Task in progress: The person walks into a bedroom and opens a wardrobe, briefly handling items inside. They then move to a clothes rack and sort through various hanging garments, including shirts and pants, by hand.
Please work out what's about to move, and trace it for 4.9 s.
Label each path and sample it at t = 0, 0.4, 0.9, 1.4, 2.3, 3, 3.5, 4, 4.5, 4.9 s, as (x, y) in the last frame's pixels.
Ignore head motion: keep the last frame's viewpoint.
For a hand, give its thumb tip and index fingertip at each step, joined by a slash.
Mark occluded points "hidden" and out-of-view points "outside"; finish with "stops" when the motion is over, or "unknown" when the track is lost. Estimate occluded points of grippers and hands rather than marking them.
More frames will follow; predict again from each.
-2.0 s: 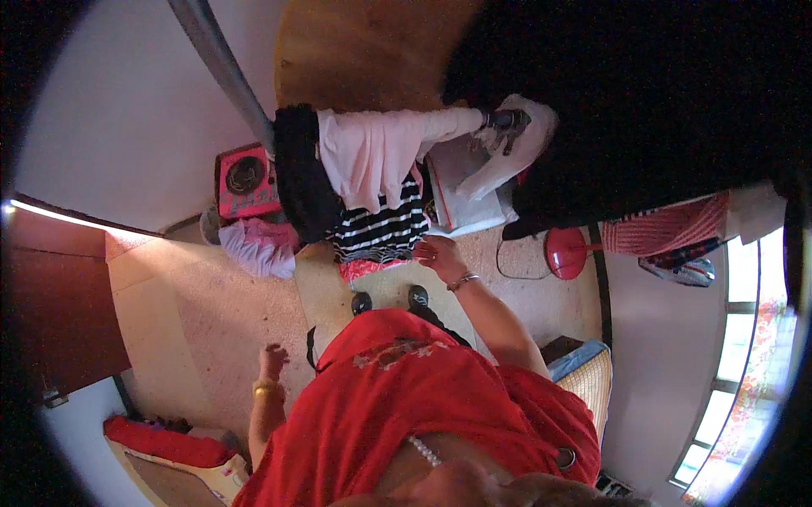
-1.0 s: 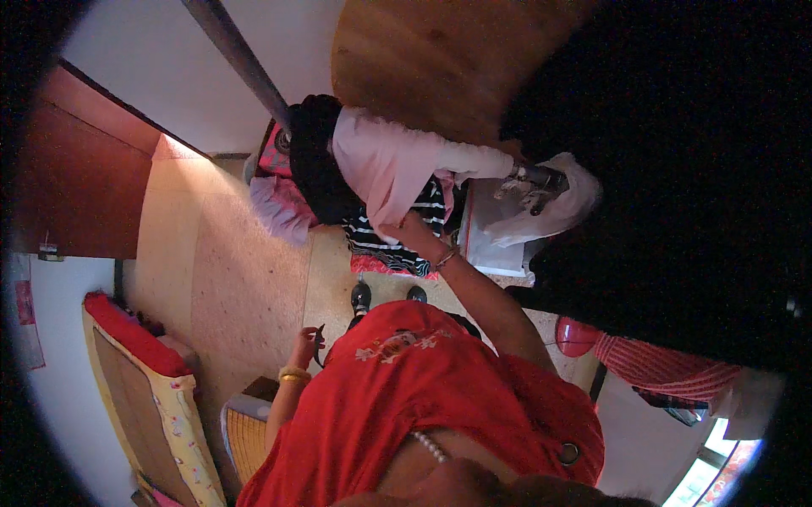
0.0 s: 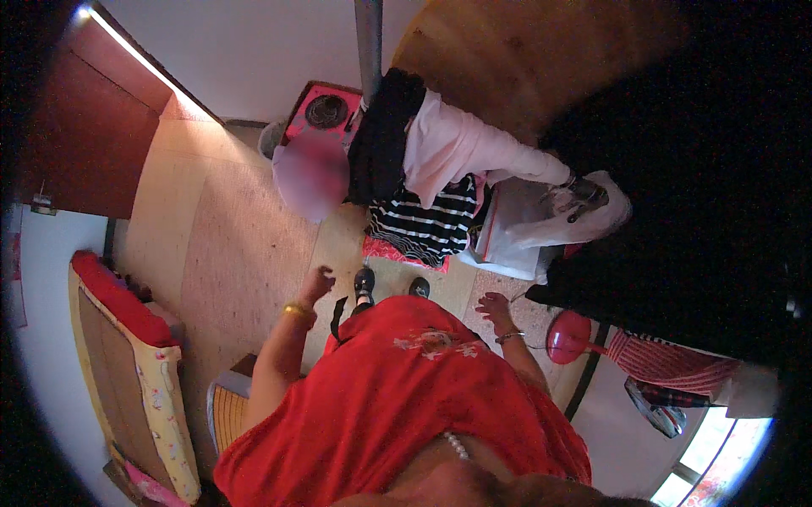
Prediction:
black-and-white patterned garment: (422, 227) (422, 227) (422, 227) (429, 227) (419, 372) (417, 326) (432, 306) (397, 326) (343, 325) (311, 322)
left hand: (334, 279)/(332, 274) (378, 185)/(367, 174) (306, 256)/(297, 250) (331, 371)/(326, 367) (376, 368)/(382, 348) (326, 312)/(324, 307) (334, 297)/(342, 284) (315, 294)/(325, 283) (351, 352)/(362, 334) (332, 315)/(330, 273)
right hand: (482, 297)/(484, 293) (486, 306)/(483, 302) (471, 263)/(468, 265) (460, 190)/(463, 182) (489, 368)/(470, 343) (518, 335)/(516, 322) (511, 329)/(511, 309) (507, 332)/(509, 308) (382, 341)/(382, 305) (324, 326)/(304, 305)

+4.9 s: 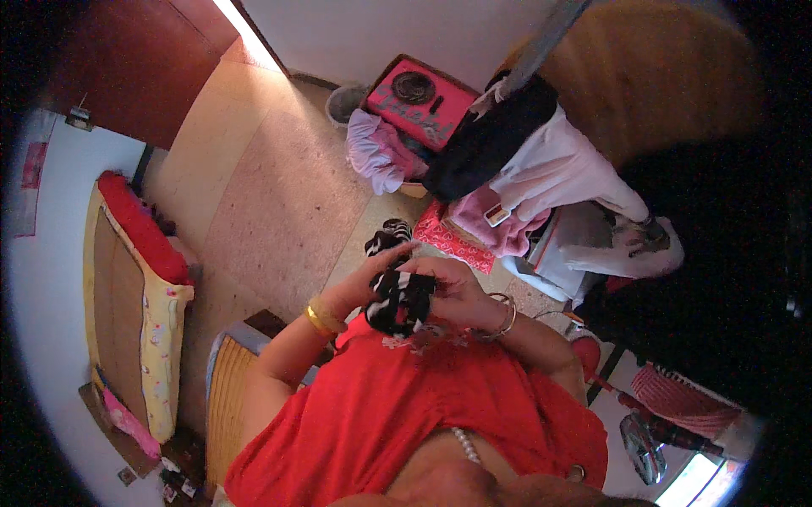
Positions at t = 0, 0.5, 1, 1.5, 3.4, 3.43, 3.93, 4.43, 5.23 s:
black-and-white patterned garment: (398, 294) (361, 238) (359, 200) (422, 160) (412, 188) stops
left hand: (403, 291)/(410, 248) (340, 246)/(337, 216) (348, 229)/(358, 198) (322, 189)/(324, 177) (286, 244)/(291, 241) (291, 247)/(295, 242) (314, 255)/(316, 248) (341, 224)/(347, 218) (626, 245)/(634, 238)
right hand: (415, 302)/(402, 276) (364, 220)/(359, 208) (385, 166)/(384, 157) (437, 145)/(444, 140) (557, 204)/(577, 207) (558, 198)/(576, 199) (595, 200)/(605, 196) (622, 253)/(631, 255) (673, 265)/(669, 251)

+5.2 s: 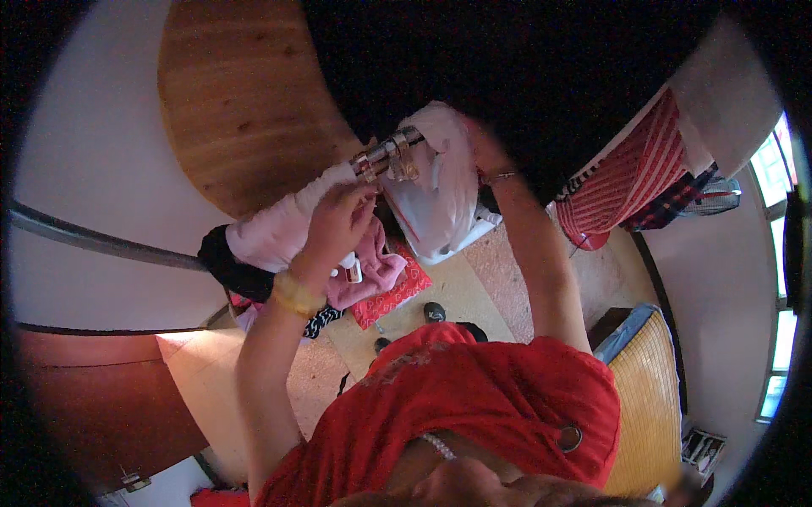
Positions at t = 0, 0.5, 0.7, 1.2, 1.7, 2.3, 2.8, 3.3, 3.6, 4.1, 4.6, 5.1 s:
black long-sleeved top: (520, 70) (520, 70) (520, 70) (520, 70) outside outside hidden hidden hidden hidden hidden hidden
white T-shirt with pink lettering: (723, 101) (723, 101) (723, 101) (723, 101) (723, 101) (723, 101) outside outside hidden hidden (658, 89) (604, 85)
black-and-white striped shirt: hidden hidden hidden hidden outside outside outside outside outside outside (522, 115) (514, 139)
plain white T-shirt: hidden hidden hidden hidden hidden hidden hidden hidden hidden (656, 28) hidden outside
red-and-white striped shirt: (628, 175) (628, 175) (628, 175) (628, 175) (628, 175) (628, 175) (628, 175) (628, 175) (643, 80) (655, 79) (649, 33) (625, 48)
left hand: (372, 206)/(372, 191) (404, 151)/(394, 128) (397, 159)/(387, 135) (342, 256)/(340, 229) (339, 283)/(336, 258) (531, 277)/(551, 245) outside outside outside unknown
right hand: (452, 124)/(443, 119) (430, 134)/(434, 122) (427, 167)/(437, 141) (557, 210)/(576, 206) (443, 208)/(457, 183) (628, 217)/(652, 212) (651, 235)/(659, 231) (675, 115)/(701, 103) (684, 91)/(680, 77) (692, 81)/(687, 71) (704, 66)/(701, 58) (590, 98)/(574, 69)

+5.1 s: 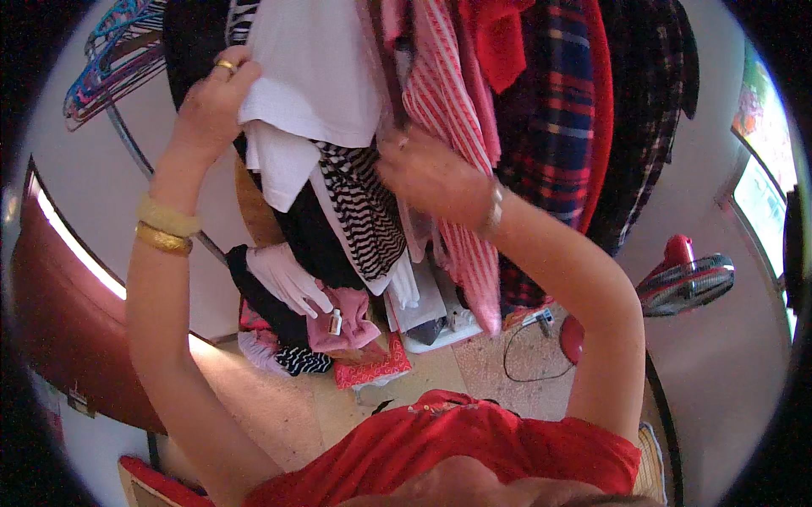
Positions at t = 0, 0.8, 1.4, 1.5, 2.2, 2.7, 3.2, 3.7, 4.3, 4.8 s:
black long-sleeved top: (190, 44) (179, 25) (192, 23) (187, 22) (197, 118) (197, 118) (197, 118) (197, 118) (151, 81) (160, 81)
white T-shirt with pink lettering: (282, 171) (279, 162) (279, 151) (278, 155) (304, 87) (233, 138) (233, 125) (233, 91) (203, 75) (181, 64)
black-and-white striped shirt: (362, 209) (373, 193) (375, 174) (343, 133) (367, 102) (321, 141) (323, 144) (265, 53) (227, 55) (198, 58)
plain white T-shirt: (317, 82) (295, 82) (378, 71) (435, 101) (469, 103) (482, 79) (479, 73) (349, 146) (312, 133) (315, 132)
red-and-white striped shirt: (450, 139) (456, 127) (535, 98) (532, 93) (544, 79) (579, 131) (570, 131) (462, 118) (543, 188) (464, 206)
pink cartoon-print shirt: (405, 55) (373, 66) (482, 24) (474, 19) hidden hidden hidden hidden (429, 76) (414, 82)
grey garment: hidden hidden hidden hidden hidden hidden hidden (426, 176) (495, 139) (438, 165)
left hand: (238, 92)/(253, 73) (225, 101)/(241, 69) (234, 56)/(241, 41) (233, 54)/(240, 42) (359, 143)/(361, 137) (284, 144)/(284, 139) (348, 140)/(320, 90) (291, 89)/(296, 89) (206, 106)/(212, 94) (230, 98)/(230, 91)
right hand: (414, 181)/(401, 165) (413, 173)/(412, 147) (509, 149)/(492, 141) (506, 146)/(491, 140) (538, 135)/(511, 124) (552, 127)/(542, 117) (532, 142)/(528, 134) (427, 123)/(407, 120) (540, 73)/(512, 74) (437, 61)/(425, 54)

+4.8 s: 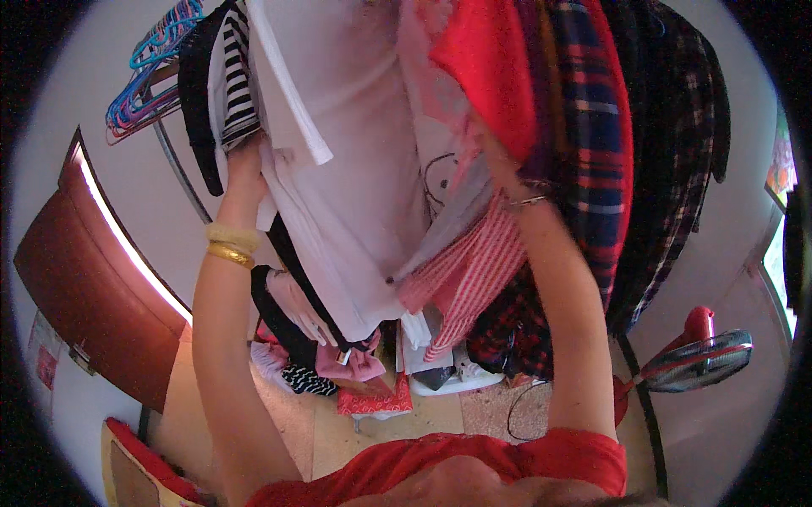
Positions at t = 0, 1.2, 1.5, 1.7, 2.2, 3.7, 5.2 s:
black long-sleeved top: (197, 101) (174, 100) (178, 98) (182, 100) (175, 108) (292, 198) (369, 270)
white T-shirt with pink lettering: (217, 89) hidden hidden hidden hidden (324, 177) (375, 216)
black-and-white striped shirt: (237, 82) (219, 102) (215, 107) (219, 116) (214, 110) (392, 201) (418, 271)
plain white T-shirt: (343, 171) (331, 157) (336, 156) (339, 156) (344, 193) (530, 172) (445, 232)
red-and-white striped shirt: (476, 266) (545, 271) (544, 270) (548, 271) (550, 269) (598, 284) (528, 216)
pink cartoon-print shirt: (438, 133) (481, 141) (479, 139) (482, 140) (475, 170) hidden hidden
grey garment: (454, 222) (516, 236) (516, 235) (520, 236) (515, 242) hidden (471, 292)
left hand: (262, 129)/(264, 120) (232, 131)/(238, 122) (241, 126)/(246, 123) (247, 129)/(249, 121) (245, 129)/(249, 124) (361, 232)/(361, 222) (397, 270)/(384, 275)
right hand: (462, 112)/(453, 103) (551, 100)/(513, 95) (551, 103)/(512, 99) (551, 106)/(513, 101) (521, 119)/(506, 103) (573, 186)/(580, 172) (425, 217)/(435, 205)

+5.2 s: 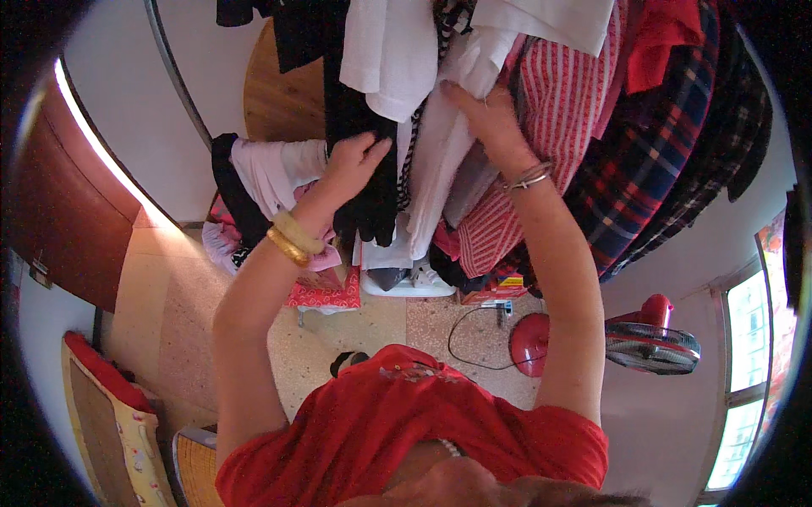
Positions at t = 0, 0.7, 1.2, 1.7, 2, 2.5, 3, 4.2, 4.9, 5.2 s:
black long-sleeved top: (355, 139) (326, 126) (316, 108) (316, 69) (189, 60) (155, 13) outside outside outside outside
white T-shirt with pink lettering: (391, 63) (391, 63) (391, 63) (413, 99) (321, 88) (297, 58) (295, 54) (308, 32) (310, 31) (318, 27)
black-and-white striped shirt: (410, 152) (440, 117) (533, 106) (494, 129) (478, 114) (474, 103) (472, 90) (475, 67) stops
plain white T-shirt: (457, 114) (489, 117) (576, 137) (526, 185) (528, 203) (533, 195) (591, 64) (589, 34) stops
red-and-white striped shirt: (552, 127) (581, 137) (619, 163) (604, 166) (604, 166) (600, 163) (595, 154) (590, 148) stops
grey garment: (469, 186) (482, 187) (547, 203) (544, 196) hidden hidden hidden hidden hidden hidden
left hand: (388, 145)/(370, 149) (309, 123)/(314, 125) (293, 119)/(296, 134) (369, 145)/(362, 143) (245, 110)/(251, 110) (220, 102)/(211, 93) (196, 135)/(210, 111) (225, 128)/(230, 107) (235, 112)/(233, 106) (240, 113)/(237, 108)
right hand: (442, 90)/(450, 85) (473, 112)/(483, 108) (566, 117)/(566, 112) (553, 120)/(553, 108) (551, 113)/(556, 102) (544, 115)/(567, 99) (539, 117)/(565, 98) (535, 117)/(559, 98) stops

